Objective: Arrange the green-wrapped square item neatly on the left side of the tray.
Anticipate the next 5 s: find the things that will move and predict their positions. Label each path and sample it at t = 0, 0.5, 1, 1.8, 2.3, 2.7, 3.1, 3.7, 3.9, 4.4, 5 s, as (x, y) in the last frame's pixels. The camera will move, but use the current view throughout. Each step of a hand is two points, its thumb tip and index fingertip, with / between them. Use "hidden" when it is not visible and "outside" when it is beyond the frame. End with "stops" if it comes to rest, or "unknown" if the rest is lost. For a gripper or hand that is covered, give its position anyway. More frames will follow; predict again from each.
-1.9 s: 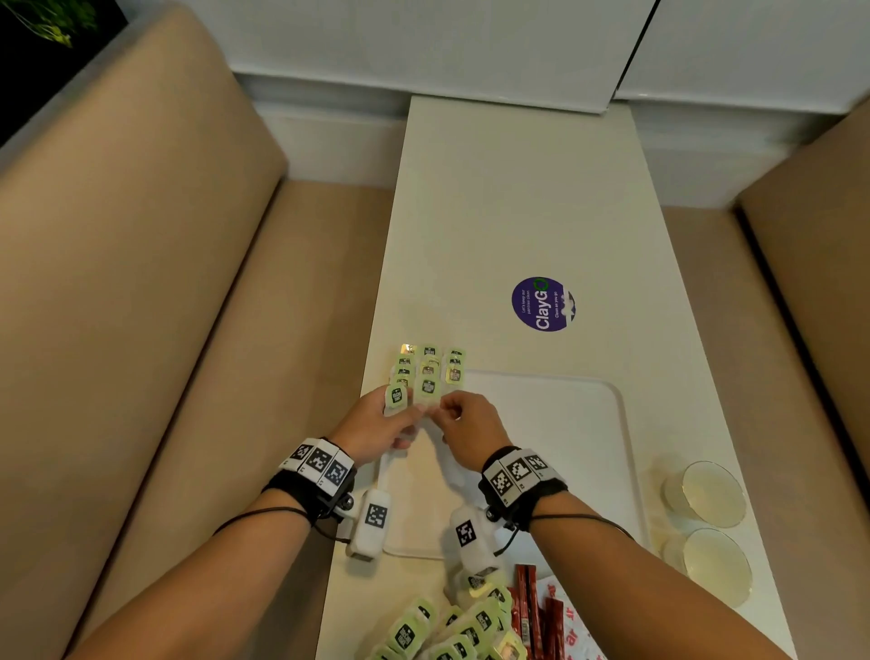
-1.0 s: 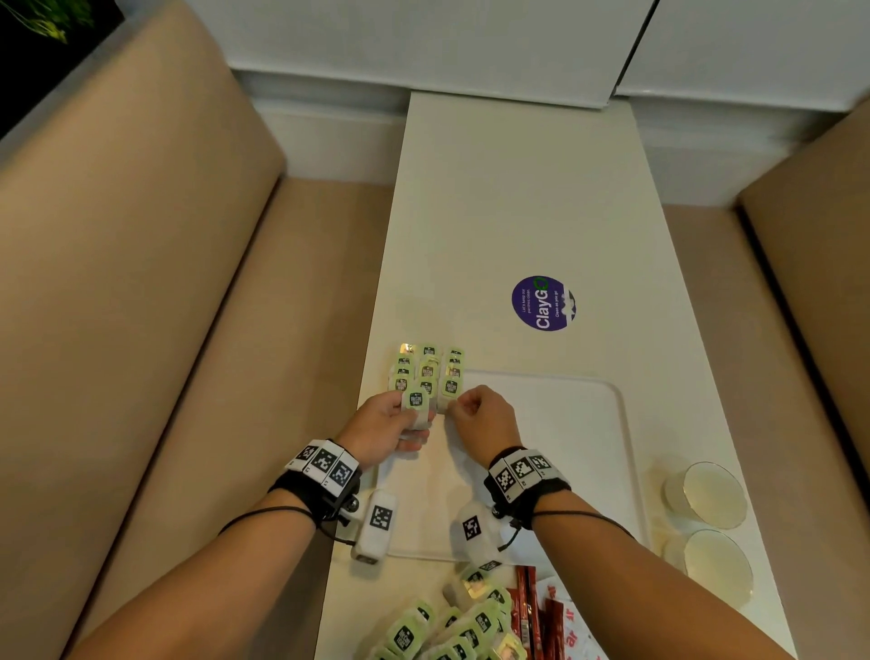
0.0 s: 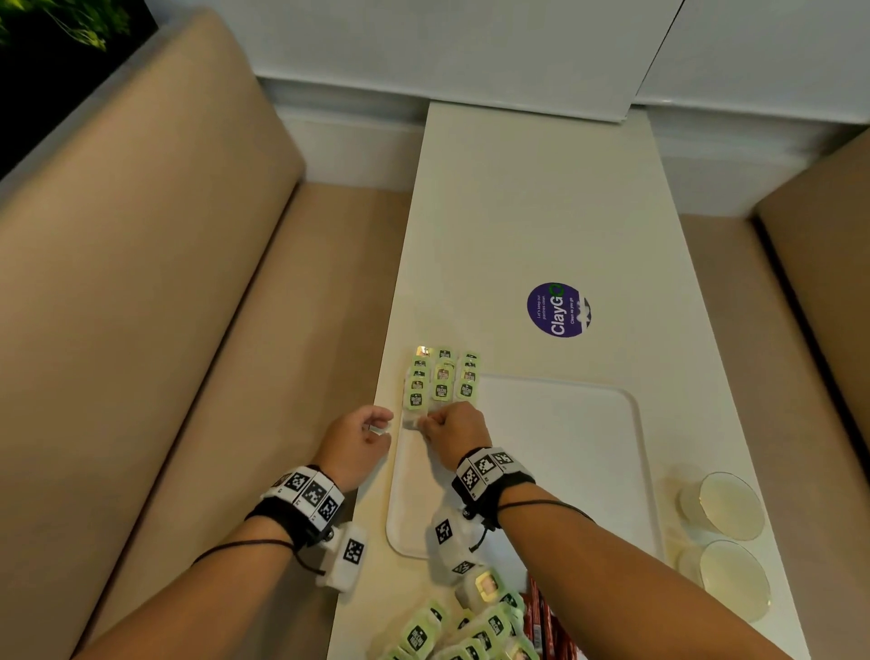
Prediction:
green-wrapped square packet: hidden hidden hidden (432, 619) (425, 608) (384, 588) (367, 601) (373, 579) (378, 572) (401, 549) hidden
green-wrapped square packet: hidden hidden outside outside outside outside outside (396, 637) (403, 605) stops
left hand: (387, 437)/(393, 418) (403, 427)/(415, 410) (415, 460)/(418, 448) (432, 633)/(428, 609) (429, 617)/(418, 603) (384, 589)/(384, 595) (378, 598)/(364, 595) (381, 566)/(382, 576) (387, 556)/(402, 550) (432, 578)/(435, 557) (430, 489)/(431, 485)
right hand: (422, 421)/(427, 438) (421, 420)/(432, 443) (447, 470)/(452, 479) (477, 627)/(482, 618) (450, 629)/(454, 597) (407, 656)/(416, 610) outside/(410, 642) (397, 642)/(399, 634) (401, 602)/(398, 601) (423, 534)/(408, 533) (441, 508)/(449, 517)

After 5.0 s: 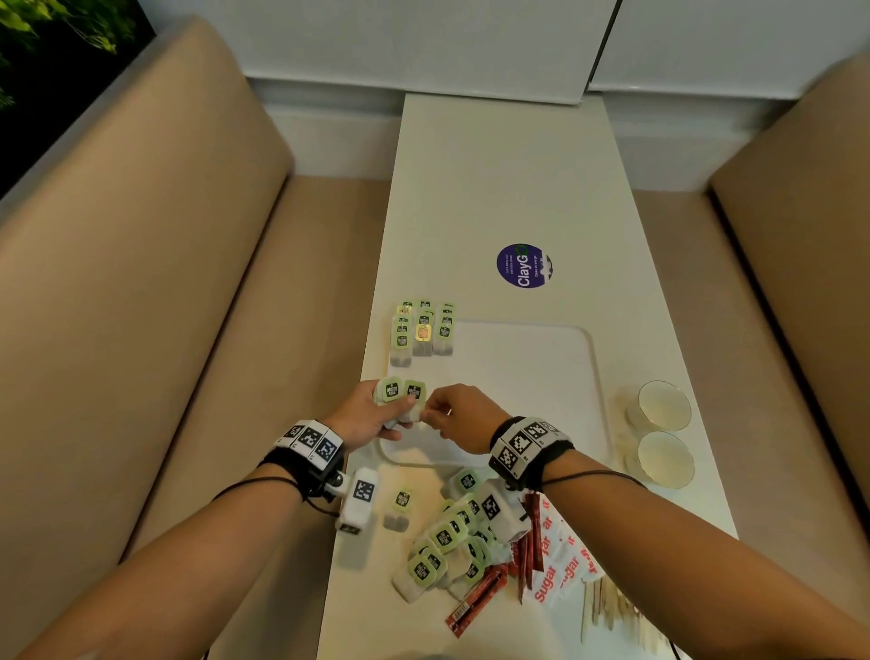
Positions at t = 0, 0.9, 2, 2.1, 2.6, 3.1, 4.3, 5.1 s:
green-wrapped square packet: (415, 393) (429, 346) (422, 338) stops
green-wrapped square packet: (391, 391) (390, 361) (398, 354) (400, 354) (423, 350) (445, 348) (444, 341) (444, 341)
green-wrapped square packet: hidden hidden (386, 358) (386, 357) (388, 357) (389, 358) (403, 358) (407, 360)
left hand: (413, 398)/(415, 397) (407, 362)/(408, 368) (404, 366)/(414, 365) (408, 366)/(415, 362) (408, 367)/(412, 361) (396, 374)/(401, 365) (401, 383)/(414, 360) (401, 373)/(404, 372)
right hand: (423, 411)/(430, 421) (437, 359)/(443, 373) (416, 361)/(423, 375) (416, 362)/(416, 377) (432, 364)/(437, 379) (452, 359)/(453, 371) (423, 362)/(438, 375) (412, 371)/(418, 381)

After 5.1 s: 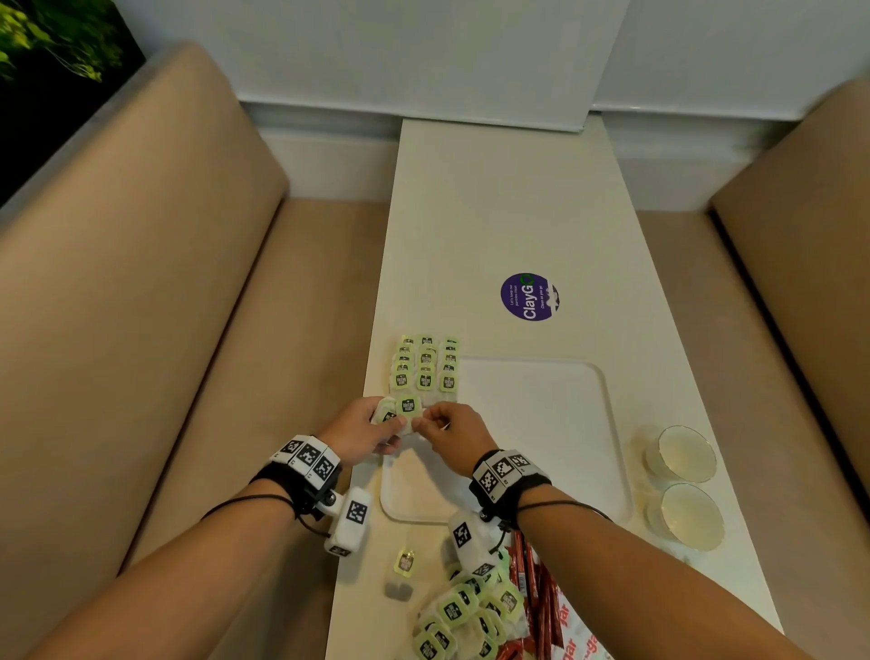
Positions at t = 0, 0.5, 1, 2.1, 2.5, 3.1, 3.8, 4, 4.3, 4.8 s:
green-wrapped square packet: (409, 407) (405, 391) stops
green-wrapped square packet: (387, 412) (374, 409) (377, 409) (410, 410) (418, 404) (424, 395) stops
green-wrapped square packet: hidden hidden hidden (385, 412) (391, 408) (389, 411) (409, 409) (419, 409) (430, 407) (451, 399)
left hand: (403, 421)/(406, 419) (384, 420)/(382, 415) (384, 426)/(384, 407) (405, 418)/(404, 414) (406, 412)/(407, 414) (391, 419)/(403, 417) (412, 418)/(419, 411) (422, 422)/(424, 412) (421, 422)/(420, 414) (411, 423)/(419, 417)
right hand: (414, 419)/(422, 429) (412, 409)/(414, 427) (411, 407)/(414, 427) (419, 403)/(418, 416) (428, 418)/(427, 432) (430, 410)/(429, 421) (421, 404)/(427, 417) (426, 410)/(431, 421) (429, 420)/(435, 433) (453, 412)/(459, 430)

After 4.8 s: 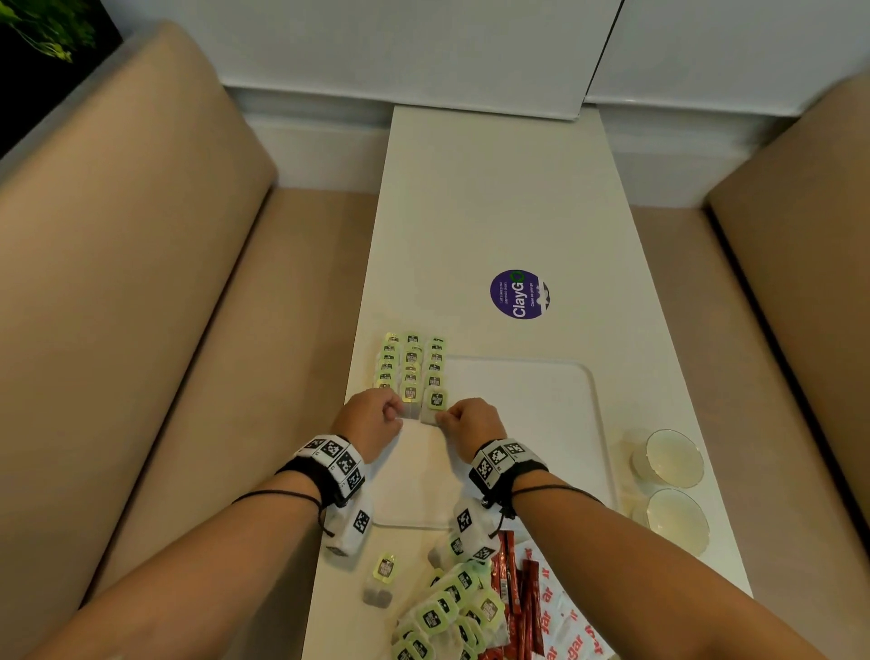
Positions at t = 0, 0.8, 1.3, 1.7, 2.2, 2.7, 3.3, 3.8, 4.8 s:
green-wrapped square packet: (385, 570) (385, 570) (385, 570) (386, 569) (387, 578) (386, 560) (399, 511) hidden hidden
green-wrapped square packet: hidden hidden hidden (455, 554) (457, 568) (457, 575) (449, 543) (431, 480) (404, 432)
left hand: (394, 424)/(402, 418) (401, 435)/(400, 426) (388, 542)/(377, 530) (393, 607)/(403, 543) (391, 611)/(390, 577) (387, 586)/(402, 556) (406, 535)/(435, 515) (442, 510)/(441, 502) (398, 443)/(396, 440)
right hand: (437, 414)/(443, 431) (437, 415)/(450, 430) (425, 530)/(427, 534) (450, 591)/(438, 538) (456, 594)/(462, 570) (459, 593)/(446, 561) (451, 548)/(433, 542) (435, 481)/(422, 469) (411, 430)/(405, 424)

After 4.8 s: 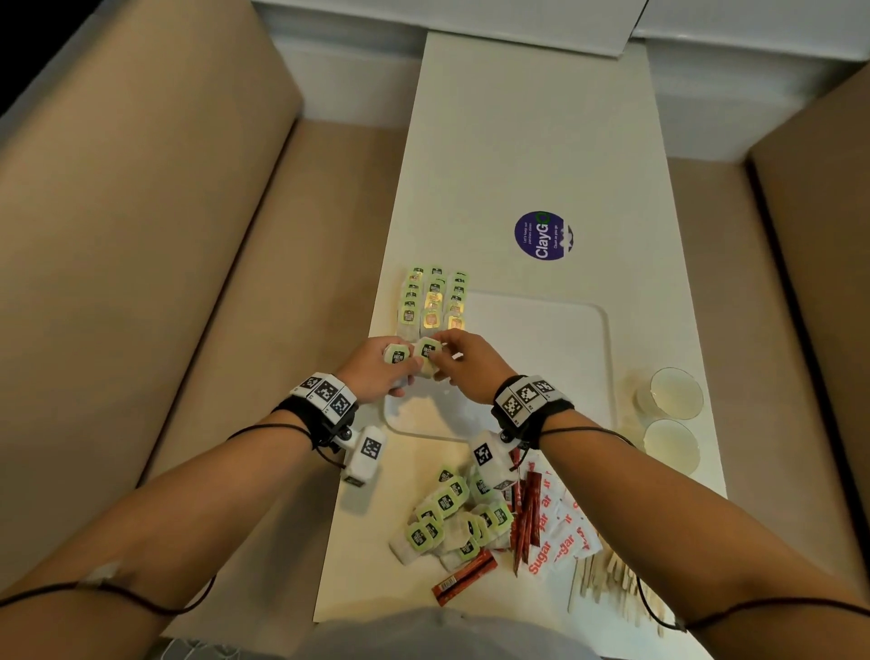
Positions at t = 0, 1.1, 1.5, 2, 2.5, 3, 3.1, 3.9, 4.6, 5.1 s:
green-wrapped square packet: hidden (364, 339) (371, 341) (379, 344) (387, 346) (399, 344) (400, 342) (409, 350) (417, 348) (426, 341)
green-wrapped square packet: (427, 351) (407, 326) stops
green-wrapped square packet: (397, 357) (386, 331) (408, 334) (434, 334) (430, 326) stops
green-wrapped square packet: hidden (371, 334) (386, 337) (394, 337) (404, 341) (428, 327) (430, 324) (454, 333) stops
left hand: (421, 360)/(419, 358) (389, 346)/(392, 334) (403, 347)/(403, 336) (396, 361)/(408, 338) (407, 359)/(414, 348) (426, 348)/(423, 350) (427, 345)/(423, 346) (420, 363)/(427, 353) (427, 363)/(433, 351) (421, 355)/(416, 364)
right hand: (433, 349)/(428, 345) (409, 349)/(416, 364) (413, 346)/(418, 364) (439, 349)/(439, 367) (434, 341)/(443, 360) (433, 330)/(437, 338) (431, 332)/(436, 335) (463, 358)/(469, 375) (447, 351)/(458, 360) (434, 347)/(436, 361)

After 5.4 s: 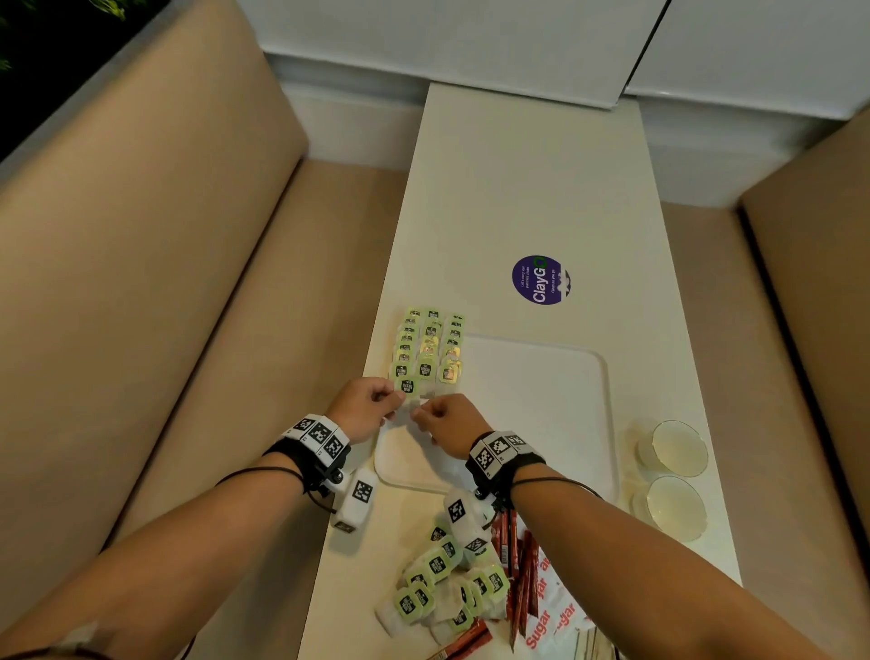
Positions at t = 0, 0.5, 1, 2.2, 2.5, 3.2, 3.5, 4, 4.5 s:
green-wrapped square packet: hidden hidden hidden (475, 552) (477, 544) (430, 450) (418, 420) (422, 393) (423, 388)
green-wrapped square packet: hidden hidden hidden hidden hidden hidden (403, 420) (401, 394) (401, 402)
green-wrapped square packet: hidden hidden hidden (443, 541) (442, 524) (406, 438) (388, 415) (382, 391) (384, 396)
left hand: (401, 398)/(397, 410) (383, 393)/(384, 394) (383, 417)/(385, 420) (442, 554)/(441, 548) (445, 529)/(441, 535) (437, 477)/(443, 451) (424, 437)/(422, 419) (408, 406)/(410, 401) (399, 414)/(402, 414)
right hand: (412, 407)/(427, 433) (401, 397)/(410, 420) (408, 401)/(421, 425) (478, 549)/(478, 535) (478, 533)/(477, 530) (435, 436)/(422, 435) (430, 423)/(430, 415) (435, 409)/(430, 422) (433, 408)/(429, 425)

